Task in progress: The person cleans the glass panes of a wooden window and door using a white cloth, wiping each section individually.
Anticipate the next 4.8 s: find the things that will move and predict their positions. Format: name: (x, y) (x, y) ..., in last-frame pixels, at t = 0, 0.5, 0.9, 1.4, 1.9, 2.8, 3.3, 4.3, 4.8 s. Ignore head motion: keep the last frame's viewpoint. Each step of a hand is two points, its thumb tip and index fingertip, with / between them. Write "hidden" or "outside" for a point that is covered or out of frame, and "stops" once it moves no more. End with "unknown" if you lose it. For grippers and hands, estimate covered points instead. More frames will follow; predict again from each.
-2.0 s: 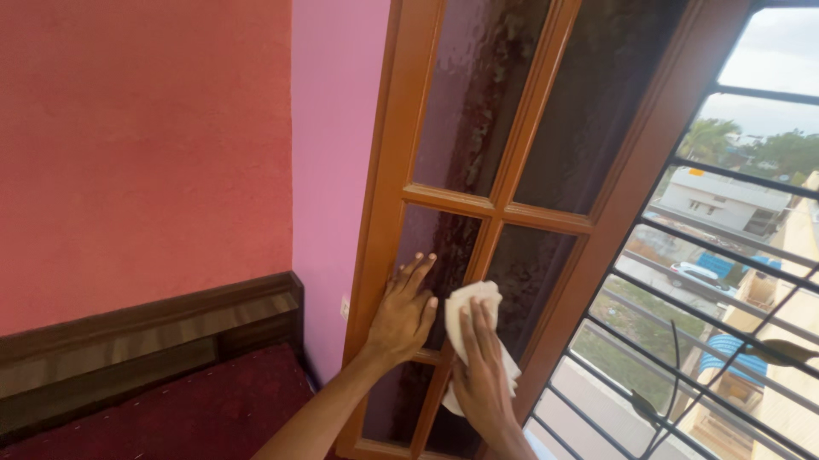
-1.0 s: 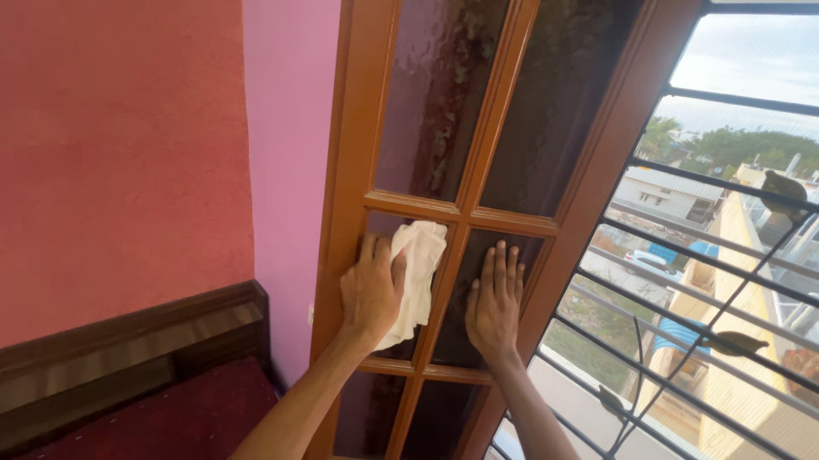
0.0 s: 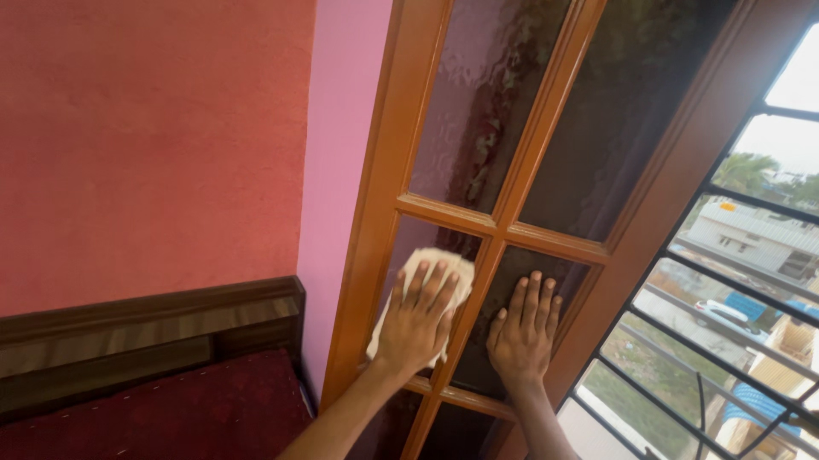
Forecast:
white cloth: (424, 304) (417, 337) (430, 294) (420, 330) (421, 336) (415, 346) (454, 395) (478, 390) (516, 356)
left hand: (450, 313)/(452, 275) (444, 341)/(453, 311) (456, 303)/(464, 269) (445, 336)/(454, 307) (447, 343)/(454, 313) (434, 355)/(448, 325) (470, 413)/(460, 364) (468, 393)/(468, 364) (440, 365)/(446, 327)
right hand: (506, 309)/(527, 279) (509, 316)/(530, 287) (507, 317)/(528, 288) (494, 351)/(518, 325) (495, 353)/(519, 327) (488, 349)/(513, 325) (461, 403)/(484, 364) (442, 419)/(489, 374) (505, 383)/(508, 327)

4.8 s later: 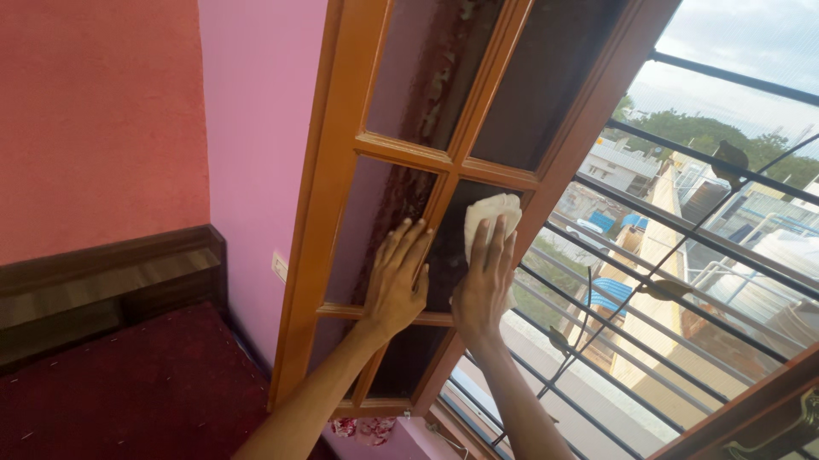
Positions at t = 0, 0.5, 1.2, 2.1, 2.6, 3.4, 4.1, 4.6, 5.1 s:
white cloth: (490, 249) (492, 234) (491, 238) (447, 311) (469, 253) (448, 300) (457, 274) (480, 250) (437, 333)
left hand: (423, 266)/(428, 228) (422, 252)/(424, 213) (392, 249)/(400, 212) (390, 260)/(391, 229) (389, 264)/(387, 232) (386, 266)/(385, 235) stops
right hand: (479, 278)/(486, 222) (487, 257)/(478, 196) (480, 260)/(477, 202) (436, 326)/(437, 275) (460, 268)/(458, 219) (444, 310)/(438, 266) (452, 280)/(446, 242) (471, 259)/(469, 214) (430, 344)/(420, 305)

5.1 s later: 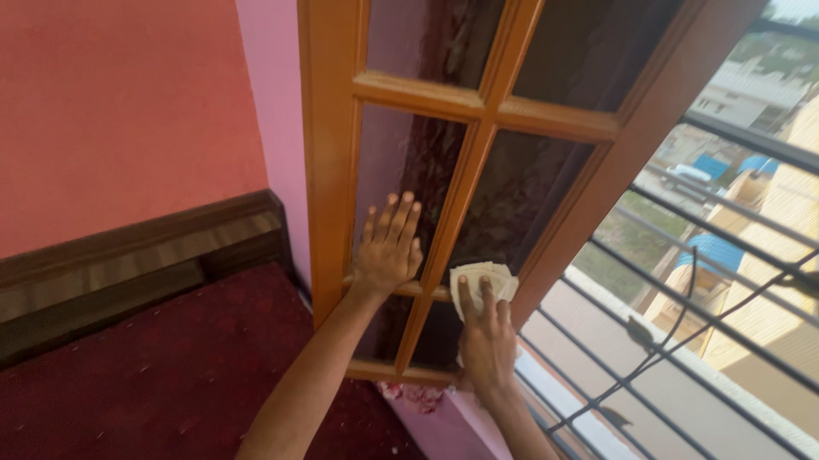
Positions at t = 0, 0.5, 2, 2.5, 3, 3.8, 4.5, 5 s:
white cloth: (484, 309) (464, 359) (429, 375) (447, 381) (437, 361) (416, 410) (383, 341) (383, 333)
left hand: (415, 238)/(414, 204) (423, 248)/(421, 213) (395, 361)/(399, 324) (393, 360)/(399, 321) (400, 361)/(398, 324) (399, 369)/(400, 320) (385, 349)/(372, 341) (382, 340)/(363, 320)
right hand: (476, 319)/(463, 278) (454, 374)/(461, 332) (448, 365)/(457, 344) (439, 389)/(441, 356) (455, 350)/(463, 337) (419, 393)/(428, 364) (427, 374)/(442, 336) (468, 338)/(466, 296)

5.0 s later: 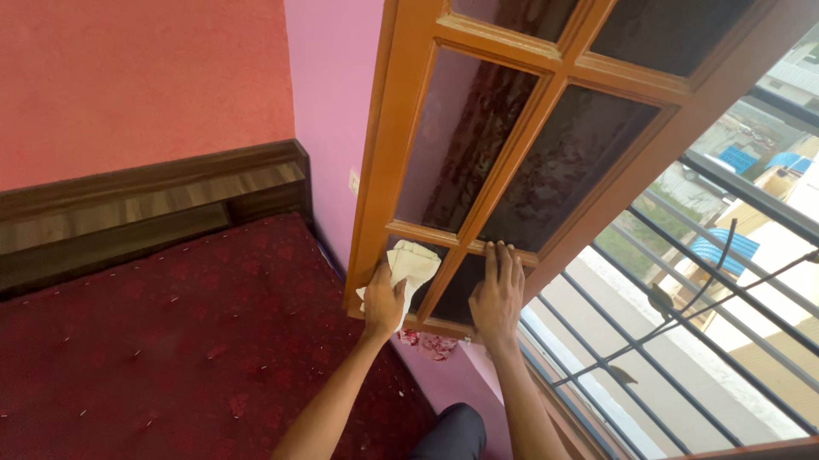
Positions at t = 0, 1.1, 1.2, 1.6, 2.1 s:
white cloth: (406, 275) (416, 271) (414, 272) (402, 286) (410, 293)
left hand: (405, 281)/(389, 261) (424, 265)/(414, 254) (411, 274)/(420, 254) (409, 298)/(409, 270) (409, 307)/(420, 285)

